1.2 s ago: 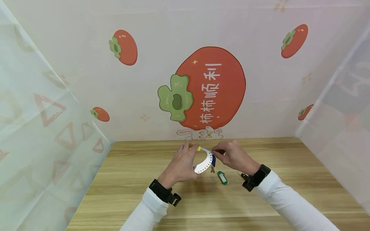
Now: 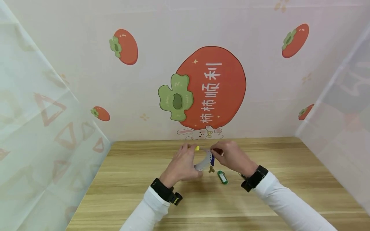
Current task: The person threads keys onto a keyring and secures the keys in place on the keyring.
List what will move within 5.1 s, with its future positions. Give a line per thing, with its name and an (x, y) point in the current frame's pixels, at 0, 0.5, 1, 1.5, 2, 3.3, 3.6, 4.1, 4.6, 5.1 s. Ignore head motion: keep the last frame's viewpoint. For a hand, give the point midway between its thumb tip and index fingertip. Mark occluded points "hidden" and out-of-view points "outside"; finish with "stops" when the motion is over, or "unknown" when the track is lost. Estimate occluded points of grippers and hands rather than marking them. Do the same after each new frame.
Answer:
right hand: (207, 154) (208, 151) (207, 154) (208, 150) (208, 152) (208, 149) (207, 151) (207, 149) (207, 150) (224, 149)

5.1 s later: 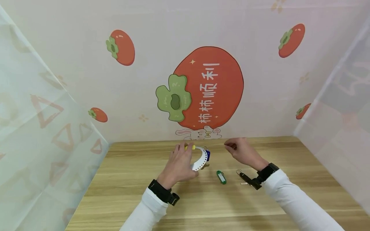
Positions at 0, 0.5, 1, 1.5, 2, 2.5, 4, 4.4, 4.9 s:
key with red tag: (242, 156) (242, 156) (242, 156) (242, 156) (240, 156) (236, 148) (223, 152) (219, 154) (218, 156)
right hand: (223, 149) (236, 148) (237, 148) (238, 151) (236, 151) (238, 141) (219, 142) (216, 145) (214, 148)

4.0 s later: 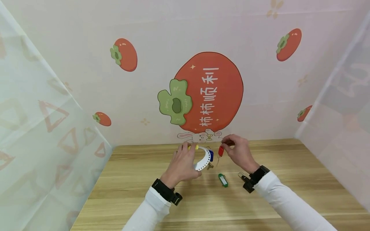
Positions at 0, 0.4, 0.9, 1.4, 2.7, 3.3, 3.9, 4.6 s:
key with red tag: (221, 153) (218, 155) (217, 157) (217, 158) (212, 164) stops
right hand: (220, 144) (216, 147) (215, 150) (215, 150) (211, 157) stops

